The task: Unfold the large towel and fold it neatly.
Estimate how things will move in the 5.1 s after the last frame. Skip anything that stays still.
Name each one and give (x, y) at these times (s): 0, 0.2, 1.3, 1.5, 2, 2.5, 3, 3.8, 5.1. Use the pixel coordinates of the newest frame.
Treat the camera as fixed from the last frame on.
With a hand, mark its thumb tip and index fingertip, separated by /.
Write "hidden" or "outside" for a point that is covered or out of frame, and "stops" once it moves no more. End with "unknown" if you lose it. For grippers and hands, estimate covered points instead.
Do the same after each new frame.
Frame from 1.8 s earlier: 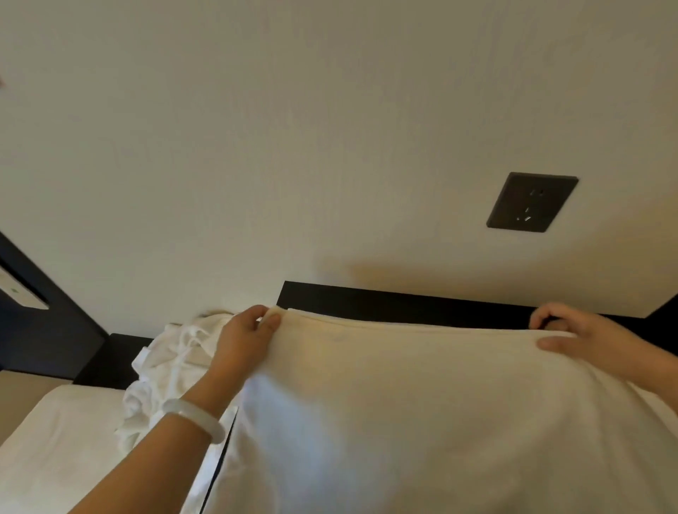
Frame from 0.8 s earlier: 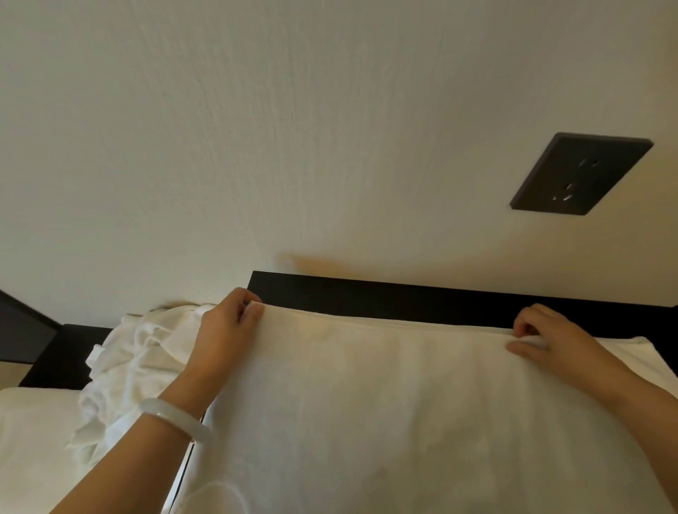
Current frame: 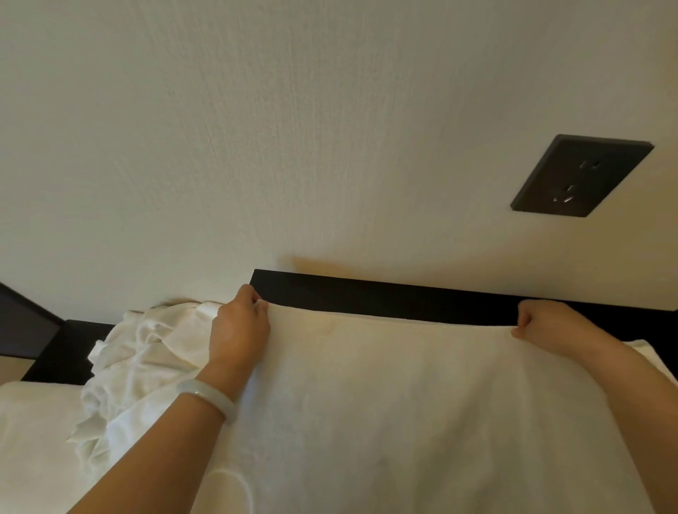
large white towel: (424, 419) (415, 417) (396, 409) (401, 403) (372, 409) (342, 456) (340, 487) outside (409, 487)
left hand: (254, 300)/(256, 307) (253, 300)/(255, 306) (239, 330)/(241, 339) (238, 331)/(243, 339) (218, 406)/(215, 423) outside outside outside/(234, 462) (365, 498)/(341, 415)
right hand: (520, 330)/(525, 333) (404, 318)/(397, 307) (365, 309)/(381, 316) (304, 320)/(303, 302) (250, 351)/(255, 304) (225, 363)/(253, 306) (233, 356)/(255, 306) outside/(403, 474) outside/(576, 450)

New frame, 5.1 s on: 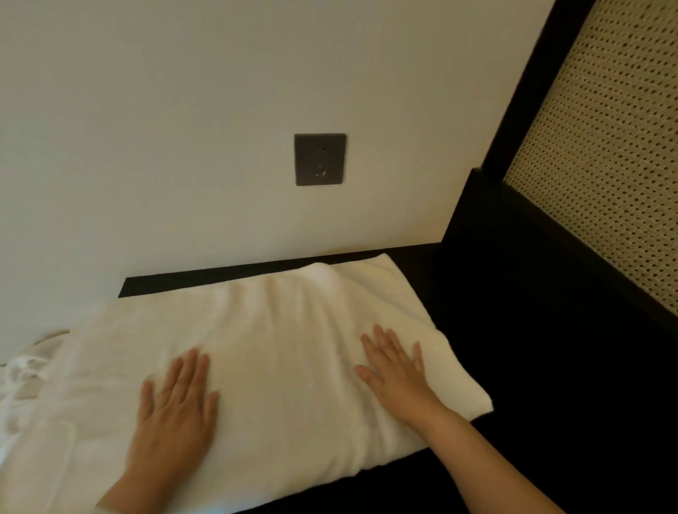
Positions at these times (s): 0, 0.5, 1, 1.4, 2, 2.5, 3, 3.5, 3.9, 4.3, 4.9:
large white towel: (254, 382) (270, 379) (274, 382) (272, 385) (278, 365) (277, 358) (283, 353) (277, 365) (279, 346) (277, 346) (282, 343)
left hand: (214, 391)/(202, 354) (316, 377)/(301, 340) (316, 382)/(304, 340) (320, 386)/(309, 342) (314, 321)/(296, 292) (313, 330)/(300, 309) (285, 295)/(266, 271) (322, 338)/(325, 329) (317, 297)/(314, 281) (302, 291)/(298, 275) (287, 269)/(294, 269)
right hand: (359, 362)/(368, 328) (477, 407)/(461, 405) (486, 384)/(497, 404) (493, 418)/(497, 421) (410, 285)/(415, 274) (401, 268)/(407, 265) (352, 346)/(336, 328) (352, 321)/(347, 299) (363, 287)/(355, 273) (392, 264)/(397, 258) (387, 255)/(393, 251)

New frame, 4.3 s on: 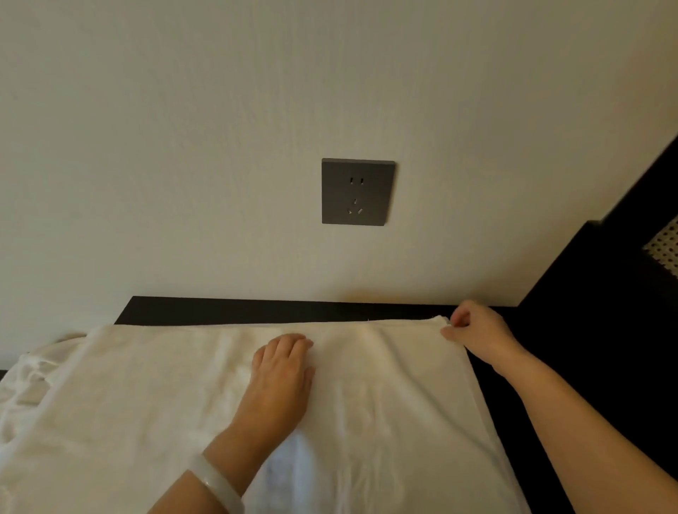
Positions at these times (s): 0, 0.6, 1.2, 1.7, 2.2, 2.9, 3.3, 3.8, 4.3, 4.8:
large white towel: (270, 424) (280, 417) (277, 422) (277, 423) (264, 426) (260, 430) (273, 458) (268, 480) (337, 463) (334, 415)
left hand: (313, 358)/(313, 332) (304, 317)/(313, 319) (308, 317)/(301, 315) (294, 319)/(303, 314) (335, 393)/(340, 350) (276, 347)/(264, 318) (330, 403)/(329, 354) (296, 468)/(296, 404) (376, 478)/(371, 422) (237, 350)/(239, 314)
right hand: (443, 332)/(451, 324) (439, 316)/(447, 314) (434, 319)/(437, 317) (430, 338)/(447, 307) (382, 369)/(387, 328) (386, 336)/(404, 304) (475, 423)/(508, 392) (398, 479)/(408, 416) (444, 477)/(454, 408) (315, 381)/(326, 336)

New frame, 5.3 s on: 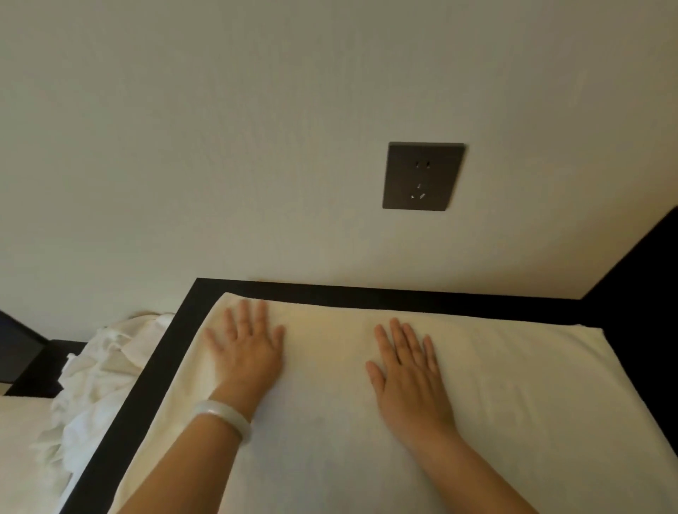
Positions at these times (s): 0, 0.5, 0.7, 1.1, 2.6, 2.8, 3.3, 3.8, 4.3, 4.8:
large white towel: (403, 413) (391, 419) (388, 416) (377, 415) (347, 451) (349, 450) (371, 450) (365, 454) (349, 447) (338, 432)
left hand: (277, 324)/(259, 298) (376, 368)/(373, 324) (375, 366)/(371, 323) (362, 354)/(356, 313) (437, 503)/(425, 423) (426, 503)/(419, 430) outside/(321, 443) (126, 465)/(108, 420) (265, 428)/(248, 375) (351, 457)/(347, 405)
right hand: (372, 358)/(381, 319) (534, 342)/(543, 311) (515, 355)/(532, 318) (525, 346)/(546, 309) (534, 495)/(575, 450) outside/(535, 459) (328, 464)/(342, 411) (325, 474)/(345, 417) (374, 475)/(381, 417) (582, 446)/(610, 414)

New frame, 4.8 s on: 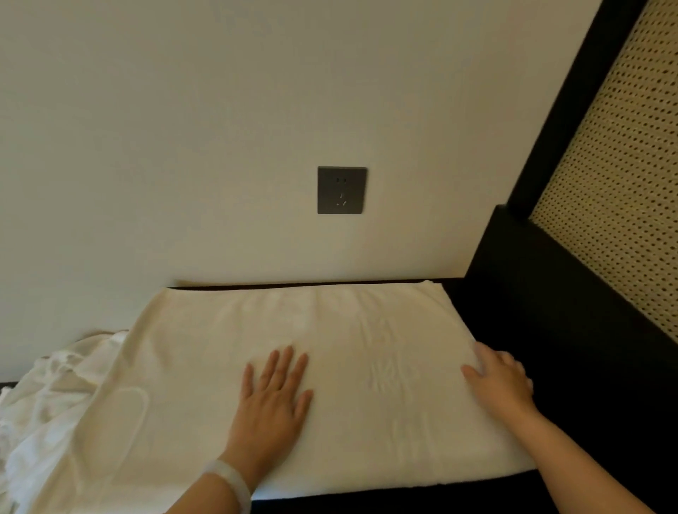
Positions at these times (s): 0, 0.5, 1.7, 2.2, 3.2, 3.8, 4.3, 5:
large white towel: (297, 387) (293, 390) (256, 388) (253, 387) (245, 395) stops
left hand: (307, 394)/(302, 364) (304, 390)/(299, 351) (299, 408)/(272, 427) (301, 429)/(276, 429) (257, 425)/(262, 377) (293, 391)/(295, 346) (325, 390)/(316, 349) (324, 395)/(315, 360)
right hand: (465, 365)/(481, 343) (471, 365)/(468, 364) (273, 319)/(304, 298) (290, 324)/(301, 305) (266, 298)/(282, 288) (330, 309)/(337, 288) (348, 278)/(343, 275) (351, 288)/(362, 290)

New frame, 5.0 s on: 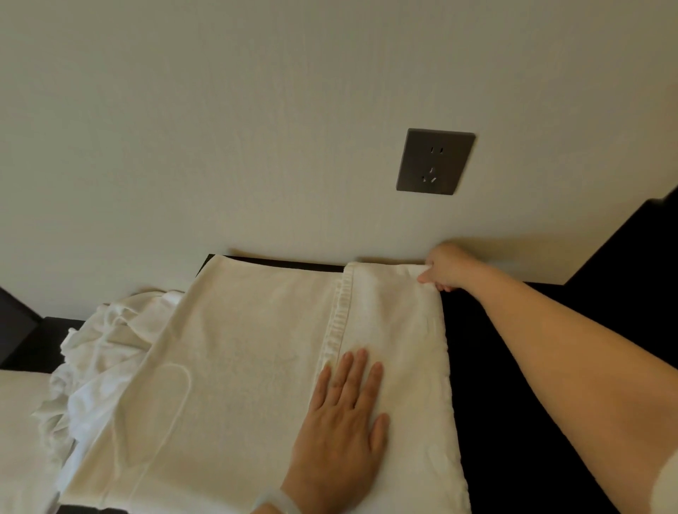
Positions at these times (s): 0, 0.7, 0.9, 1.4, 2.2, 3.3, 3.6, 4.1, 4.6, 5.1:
large white towel: (291, 387) (289, 390) (285, 389) (283, 393) (273, 395) (295, 395) (298, 389) (297, 394) (295, 395) (303, 395)
left hand: (384, 417)/(376, 368) (387, 415)/(380, 358) (384, 407)/(375, 355) (384, 409)/(376, 358) (411, 464)/(411, 402) (250, 414)/(248, 367) (198, 386)/(195, 344) (187, 400)/(190, 349) (192, 397)/(193, 348) (174, 395)/(161, 353)
right hand: (420, 282)/(433, 286) (388, 352)/(405, 317) (406, 372)/(427, 335) outside/(463, 466) (433, 446)/(444, 397) (321, 323)/(356, 313) (345, 323)/(352, 307) (310, 291)/(338, 264) (325, 301)/(350, 273) (296, 410)/(335, 364)

